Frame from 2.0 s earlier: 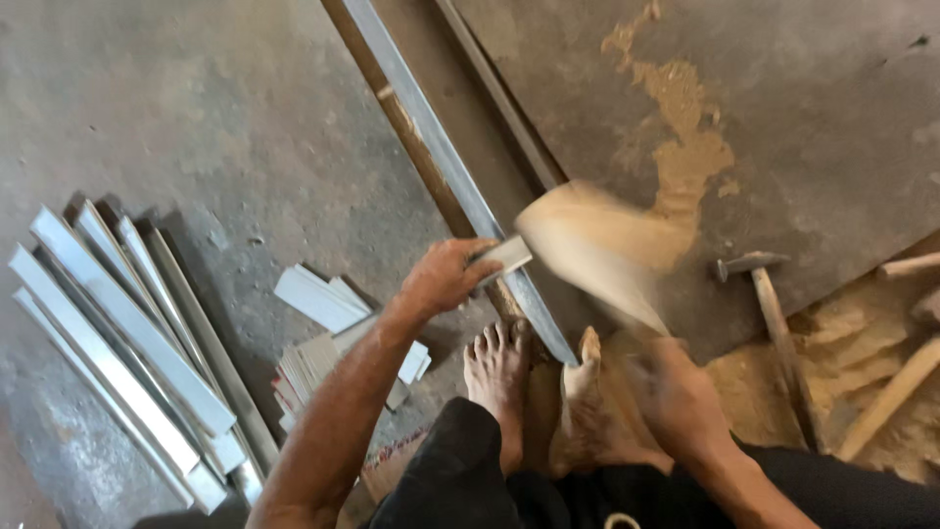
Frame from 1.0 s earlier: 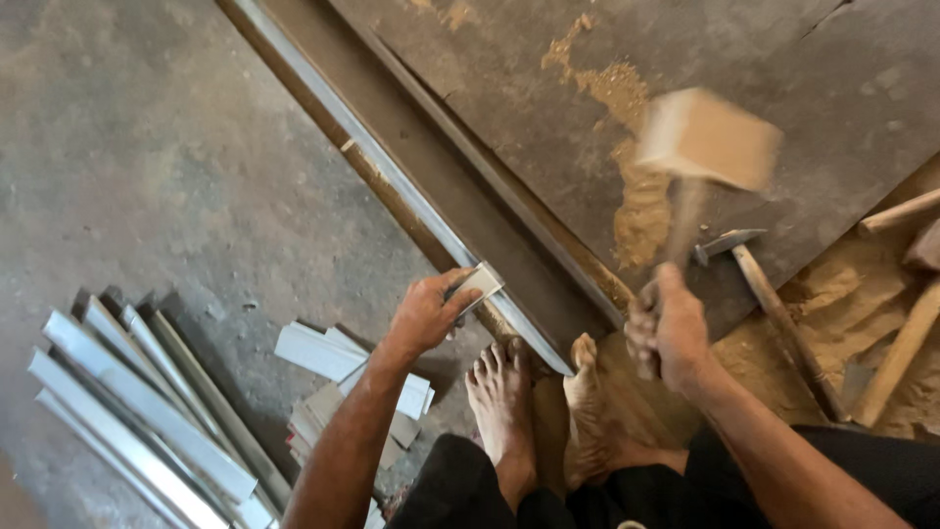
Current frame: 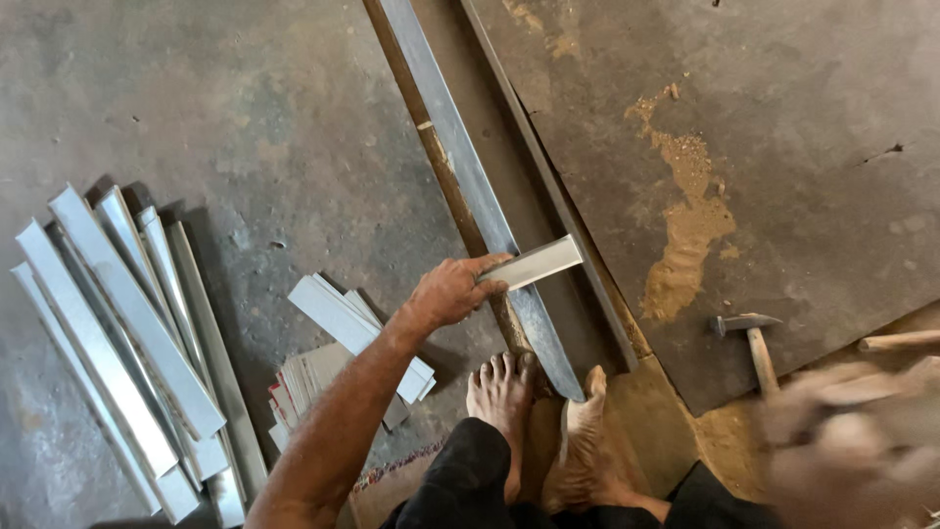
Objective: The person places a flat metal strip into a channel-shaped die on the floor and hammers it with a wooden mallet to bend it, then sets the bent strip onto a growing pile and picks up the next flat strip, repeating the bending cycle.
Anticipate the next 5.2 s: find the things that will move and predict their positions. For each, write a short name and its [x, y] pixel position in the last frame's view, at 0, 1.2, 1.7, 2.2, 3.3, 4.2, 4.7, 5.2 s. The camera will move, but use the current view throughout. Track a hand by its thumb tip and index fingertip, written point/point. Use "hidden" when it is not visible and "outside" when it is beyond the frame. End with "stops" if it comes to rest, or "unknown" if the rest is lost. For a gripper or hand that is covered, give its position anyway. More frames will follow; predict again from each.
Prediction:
wooden mallet: [849, 433] [667, 294] stops
bent metal channel strip: [507, 275] [408, 398] outside hidden hidden hidden hidden hidden
flat metal strip: [350, 329] [350, 329] [350, 329] [350, 329] [362, 332] [435, 333] [412, 278] [412, 278]
narrow curved metal strip: hidden hidden hidden hidden [327, 332] [361, 326] stops
left hand: [507, 284]/[509, 257] [404, 421]/[397, 407] outside [341, 408]/[318, 413] [307, 300]/[302, 299] [387, 298]/[417, 287] [363, 318]/[370, 312] [355, 323]/[371, 315]

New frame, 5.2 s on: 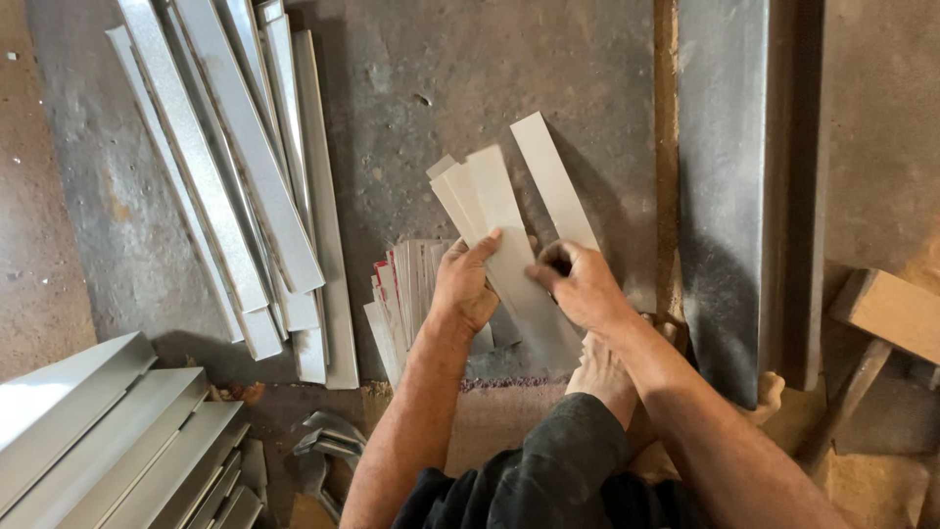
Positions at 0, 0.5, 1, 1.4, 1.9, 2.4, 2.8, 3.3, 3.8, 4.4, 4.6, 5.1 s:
wooden mallet: [893, 326] [893, 326] [893, 326] [893, 326] [893, 326] [893, 326] [919, 327] [822, 292] outside [826, 274] [831, 276] [855, 176]
wide metal strip: [477, 235] [505, 217] outside [757, 200] [688, 200] [671, 182] [712, 135] [711, 132] [717, 140] [720, 256] [723, 262] [728, 267]
flat metal strip: [519, 253] [543, 208] stops
left hand: [489, 229]/[504, 224] [497, 196]/[523, 179] outside [783, 162]/[781, 158] [683, 179]/[666, 213] [680, 155]/[664, 177] [719, 117]/[700, 140] [723, 120]/[707, 136] [725, 118]/[708, 138] [727, 239]/[710, 250] [735, 237]/[717, 250] [731, 122]/[726, 157]
right hand: [528, 269]/[535, 270] [561, 296]/[587, 249] [747, 287]/[760, 266] [743, 332]/[733, 312] [709, 360]/[733, 303] [847, 392]/[890, 392] [838, 412]/[834, 420] [867, 412]/[844, 405] [896, 385]/[852, 408] [804, 360]/[806, 377] [815, 348]/[810, 361] [854, 290]/[814, 323]

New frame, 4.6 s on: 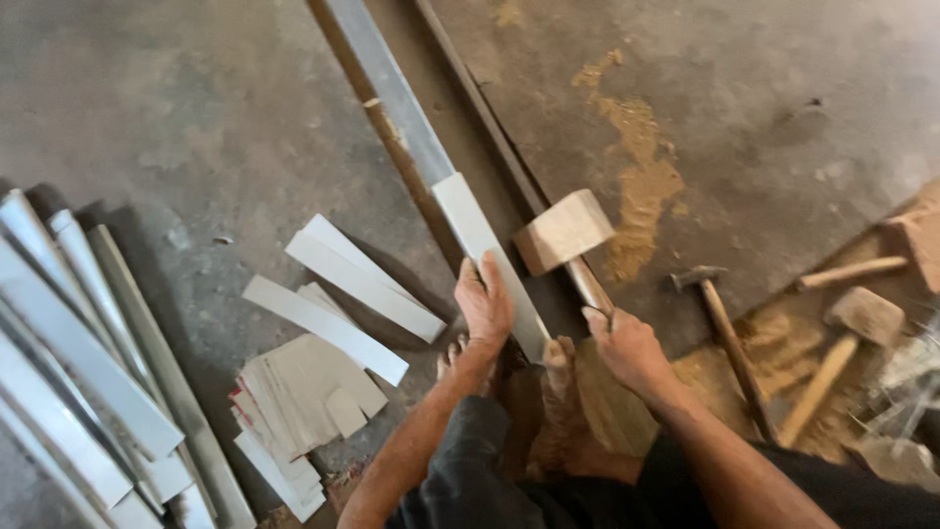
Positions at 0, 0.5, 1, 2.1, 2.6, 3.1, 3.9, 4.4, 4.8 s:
wooden mallet: [568, 247] [522, 181] [538, 131] [707, 200] [560, 227] [716, 133] [595, 212] [608, 262] [790, 171]
wide metal strip: [493, 269] [497, 272] [495, 273] [488, 273] [487, 274] [490, 277] [489, 277] [489, 274] [456, 210]
left hand: [486, 249]/[490, 262] [438, 177]/[458, 198] [439, 178]/[454, 201] [439, 177]/[450, 186] [439, 175]/[451, 192] [439, 178]/[447, 197] [456, 206]/[462, 227] [479, 249]/[488, 266] [445, 184]/[454, 209]
right hand: [594, 301]/[607, 311] [575, 251]/[573, 284] [569, 225]/[561, 231] [638, 325]/[634, 329] [606, 317]/[600, 310] [607, 220]/[591, 243] [609, 286]/[606, 289] [619, 323]/[619, 332] [637, 277]/[628, 286]

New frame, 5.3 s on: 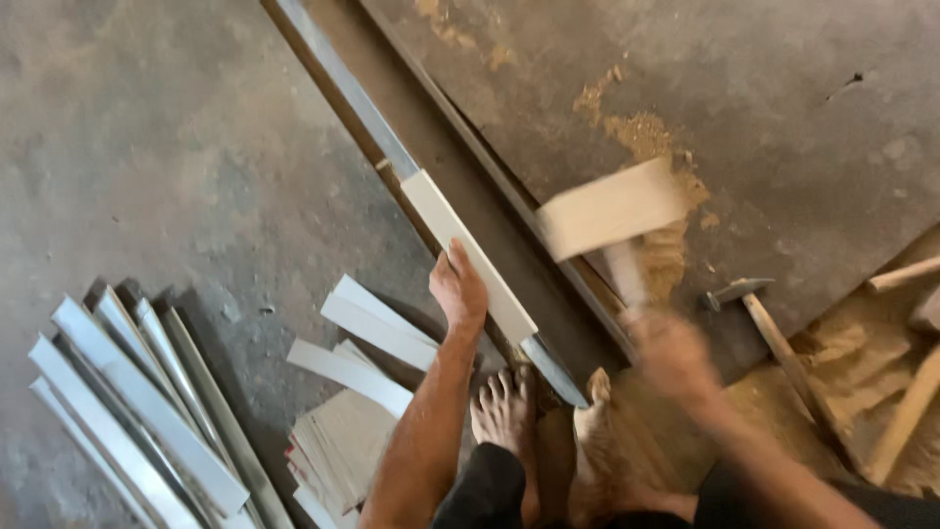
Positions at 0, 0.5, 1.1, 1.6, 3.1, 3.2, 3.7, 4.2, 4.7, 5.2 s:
wooden mallet: [615, 228] [803, 239] [682, 248] [682, 248] [690, 200] [800, 238] [585, 275] [581, 247] [525, 221] [553, 185]
wide metal strip: [470, 257] [469, 259] [545, 350] [461, 251] [450, 234] [449, 235] [512, 306] [516, 316] stops
left hand: [454, 236]/[465, 253] [456, 241]/[468, 259] [524, 343]/[515, 336] [491, 245]/[457, 235] [471, 226]/[442, 225] [471, 229]/[444, 228] [539, 295]/[499, 293] [435, 234]/[465, 253] [447, 224]/[473, 243] [452, 230]/[476, 234]
right hand: [630, 315]/[638, 316] [698, 343]/[683, 336] [600, 367]/[585, 340] [575, 326]/[585, 314] [669, 339]/[662, 347] [680, 337]/[669, 348] [628, 357]/[654, 363] [616, 318]/[617, 346] [584, 280]/[594, 307] [597, 273]/[598, 277]

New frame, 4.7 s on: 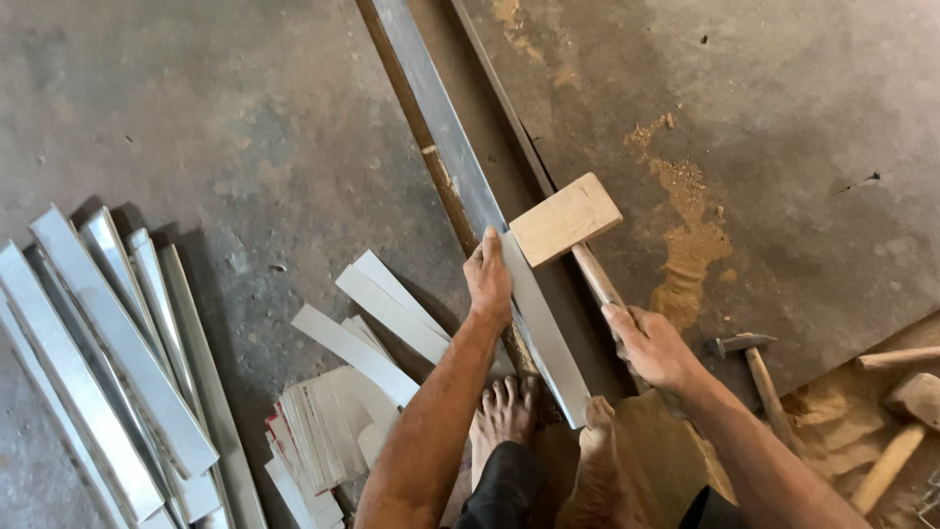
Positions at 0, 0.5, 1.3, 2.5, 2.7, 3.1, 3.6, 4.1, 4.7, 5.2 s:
wooden mallet: [571, 235] [608, 206] [755, 193] [620, 219] [720, 205] [607, 309] [666, 281] [867, 339] [799, 270] [581, 276]
wide metal strip: [543, 328] [542, 329] [537, 332] [533, 331] [532, 332] [530, 323] [508, 281] [503, 283] [510, 298] [517, 316]
left hand: [490, 222]/[509, 246] [490, 229]/[511, 238] [488, 227]/[505, 235] [487, 228]/[505, 237] [485, 227]/[503, 241] [503, 258]/[511, 286] [489, 218]/[489, 237] [487, 222]/[485, 242] [492, 237]/[489, 259] [500, 253]/[497, 278]
right hand: [616, 303]/[618, 332] [633, 299]/[629, 303] [675, 336]/[660, 338] [649, 314]/[632, 319] [642, 314]/[626, 321] [634, 379]/[635, 389] [687, 383]/[674, 391] [721, 401]/[696, 406] [694, 370]/[675, 378] [637, 327]/[630, 338]

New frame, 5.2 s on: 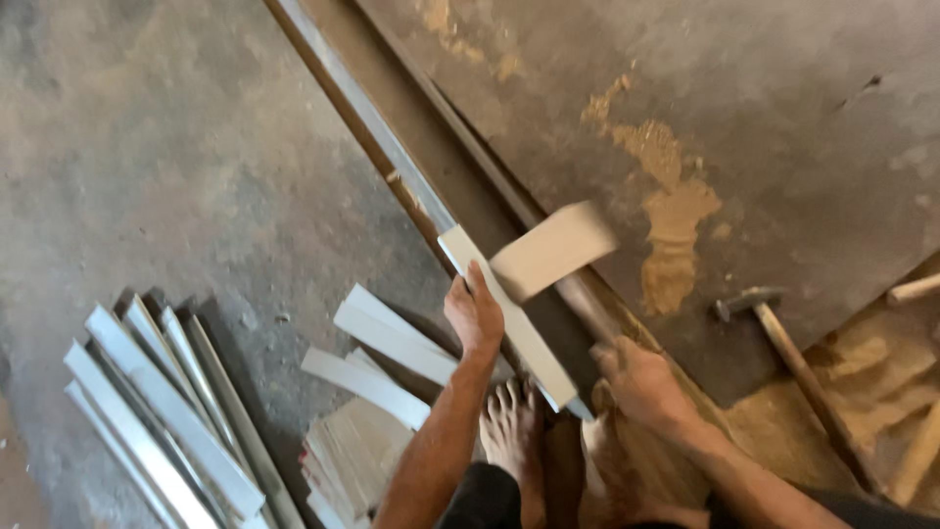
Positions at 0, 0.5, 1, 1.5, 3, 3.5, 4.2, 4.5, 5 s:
wooden mallet: [560, 266] [665, 154] [611, 285] [650, 260] [628, 182] [523, 184] [633, 286] [662, 293] [666, 252]
wide metal strip: [508, 317] [525, 331] [539, 324] [492, 254] [538, 312] [540, 310] [537, 317] [537, 314] [490, 327]
left hand: [475, 260]/[482, 284] [488, 274]/[497, 297] [530, 284]/[506, 298] [471, 233]/[465, 228] [536, 304]/[529, 312] [534, 299]/[522, 303] [482, 227]/[464, 232] [497, 245]/[491, 250] [512, 318]/[509, 302]
right hand: [630, 306]/[628, 317] [624, 284]/[618, 295] [646, 366]/[659, 351] [687, 379]/[698, 384] [679, 343]/[676, 356] [592, 300]/[606, 306] [678, 401]/[684, 385] [716, 405]/[731, 392] [710, 360]/[720, 405]

